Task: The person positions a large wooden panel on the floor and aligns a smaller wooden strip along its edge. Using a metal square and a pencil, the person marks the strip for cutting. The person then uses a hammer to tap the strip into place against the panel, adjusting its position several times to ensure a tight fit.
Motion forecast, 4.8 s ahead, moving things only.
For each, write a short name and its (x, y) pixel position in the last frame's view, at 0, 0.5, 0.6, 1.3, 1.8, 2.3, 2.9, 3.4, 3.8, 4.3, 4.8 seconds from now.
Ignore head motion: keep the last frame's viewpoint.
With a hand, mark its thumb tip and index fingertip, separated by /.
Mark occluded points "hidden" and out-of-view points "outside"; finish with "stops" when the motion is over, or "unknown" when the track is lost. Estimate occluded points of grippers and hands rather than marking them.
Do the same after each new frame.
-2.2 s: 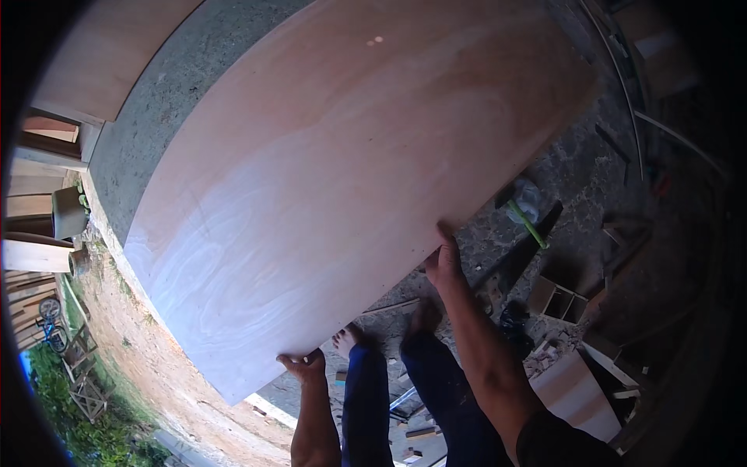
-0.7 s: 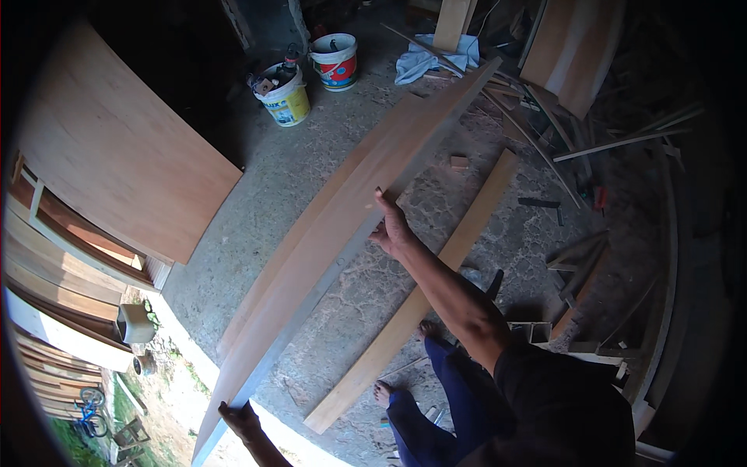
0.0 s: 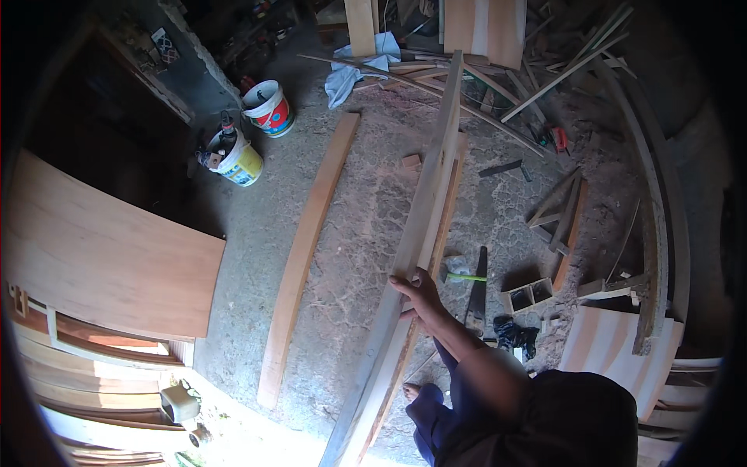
large plywood door panel: (406, 286) (413, 292) (408, 307) (348, 460) (345, 466) outside (345, 416) (312, 366) (306, 343) (344, 333) (354, 258)
left hand: outside outside outside outside outside outside outside (257, 457)/(254, 451) (245, 424)/(246, 418) (258, 400)/(263, 399) (278, 413)/(271, 400)
right hand: (391, 279)/(404, 270) (419, 251)/(432, 246) (414, 248)/(426, 241) (346, 458)/(321, 448) (346, 466)/(323, 461) outside/(335, 464) outside outside outside outside outside

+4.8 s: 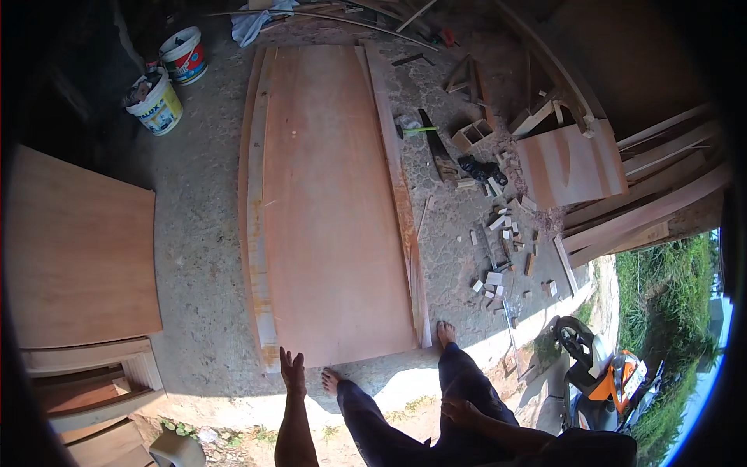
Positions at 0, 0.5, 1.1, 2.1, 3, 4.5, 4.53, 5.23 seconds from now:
left hand: (299, 355)/(279, 348) (369, 372)/(368, 370) (426, 247)/(425, 249) (423, 120)/(418, 126) (385, 72)/(371, 76) (355, 72)/(344, 76) stops
right hand: (440, 410)/(441, 403) (521, 306)/(514, 300) (528, 270)/(524, 270) (495, 101)/(492, 102) (401, 43)/(398, 45) (362, 52)/(360, 52) (362, 52)/(361, 52) (359, 57)/(359, 60)

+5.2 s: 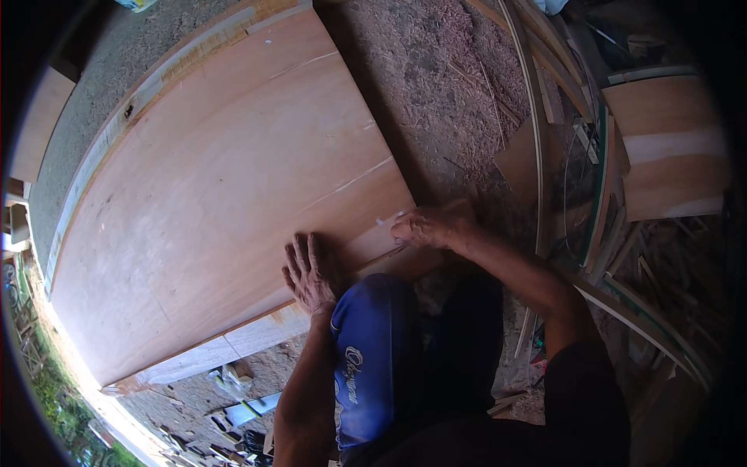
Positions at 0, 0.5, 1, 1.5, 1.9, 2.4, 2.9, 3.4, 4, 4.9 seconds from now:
right hand: (405, 242)/(399, 241) (410, 247)/(415, 245) (411, 244)/(407, 243) (412, 238)/(391, 247) (408, 246)/(411, 248) (383, 216)/(379, 212) (407, 245)/(411, 244) (373, 196)/(371, 192) (407, 245)/(411, 241) (407, 219)/(405, 201)

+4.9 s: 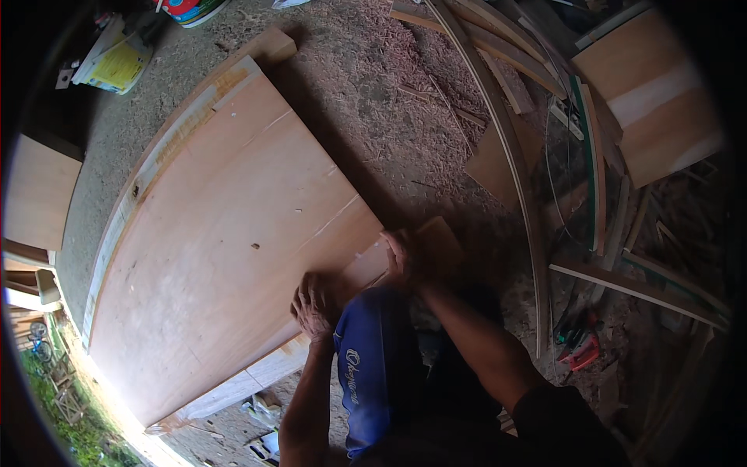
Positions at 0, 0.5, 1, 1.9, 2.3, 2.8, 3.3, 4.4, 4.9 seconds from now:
short flat wooden plank: (490, 44) (490, 44) (490, 44) (490, 44) (501, 56) (524, 96) (530, 179) (546, 270) (399, 435)
left hand: (331, 293)/(315, 274) (377, 274)/(381, 268) (368, 258)/(368, 253) (378, 39)/(371, 45) (379, 24)/(380, 25) (385, 146)/(384, 129) (349, 249)/(337, 226) (368, 378)/(362, 350) (228, 363)/(210, 323)
right hand: (389, 245)/(384, 229) (378, 257)/(381, 230) (383, 250)/(382, 229) (388, 237)/(393, 221) (386, 240)/(391, 224) (377, 237)/(381, 219) (527, 182)/(499, 177) (478, 303)/(489, 193) (296, 396)/(307, 353)

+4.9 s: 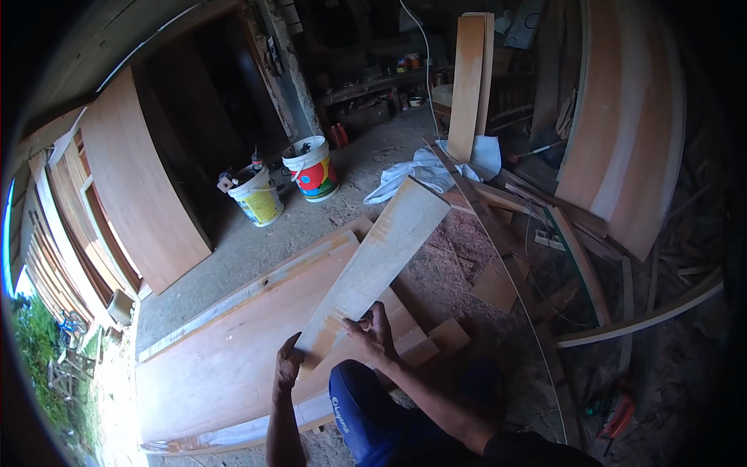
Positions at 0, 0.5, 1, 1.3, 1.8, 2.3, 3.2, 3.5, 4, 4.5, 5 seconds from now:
short flat wooden plank: (373, 266) (323, 330) (325, 405) (319, 400) (311, 382) (306, 381) (361, 370) (367, 369) (362, 372) (373, 374) (373, 377)
metal try square: hidden hidden hidden hidden hidden (503, 432) (544, 326) (377, 305) (362, 293) (371, 289) (369, 297)
left hand: (301, 356)/(302, 334) (346, 385)/(310, 358) (359, 435)/(330, 431) (348, 421)/(316, 416) (333, 402)/(305, 394) (327, 401)/(298, 389) (345, 381)/(358, 377) (355, 373)/(367, 364) (380, 310)/(384, 298) (390, 304)/(387, 296) (393, 315)/(386, 305)
right hand: (345, 321)/(357, 306) (351, 323)/(354, 314) (393, 333)/(396, 321) (414, 326)/(417, 315) (489, 354)/(492, 344) (492, 439)/(516, 425) (571, 375)/(576, 369) (431, 338)/(429, 326) (409, 324)/(409, 311) (420, 324)/(418, 313) (423, 334)/(421, 321)

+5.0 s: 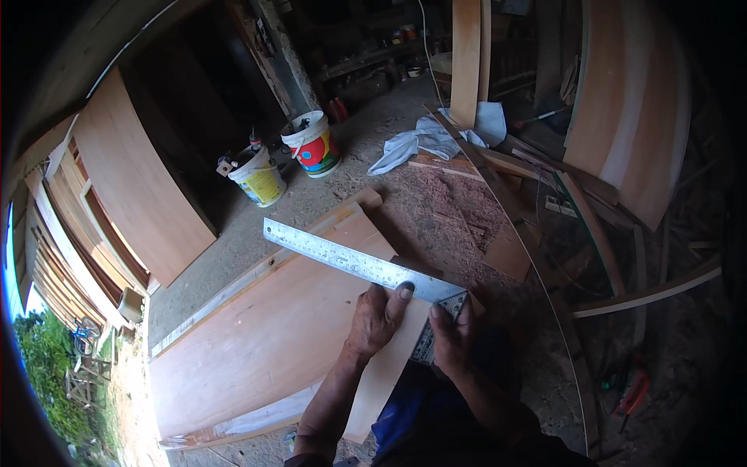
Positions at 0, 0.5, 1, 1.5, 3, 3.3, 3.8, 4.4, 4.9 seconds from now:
short flat wooden plank: (388, 356) (309, 296) (308, 240) (381, 314) (370, 303) stops
metal try square: (379, 271) (537, 302) hidden hidden (531, 378) stops
left hand: (406, 288)/(397, 278) (287, 217)/(284, 211) (200, 269)/(214, 257) (288, 351)/(302, 342) (328, 381)/(325, 376) (323, 387)/(317, 380) (332, 365)/(327, 362) (357, 360)/(352, 360) (355, 371)/(355, 372)
right hand: (439, 307)/(435, 293) (569, 349)/(568, 343) (546, 336)/(571, 317) (477, 319)/(465, 298) (469, 465)/(491, 456) outside/(477, 465) outside (556, 407)/(577, 393) (536, 382)/(552, 365)

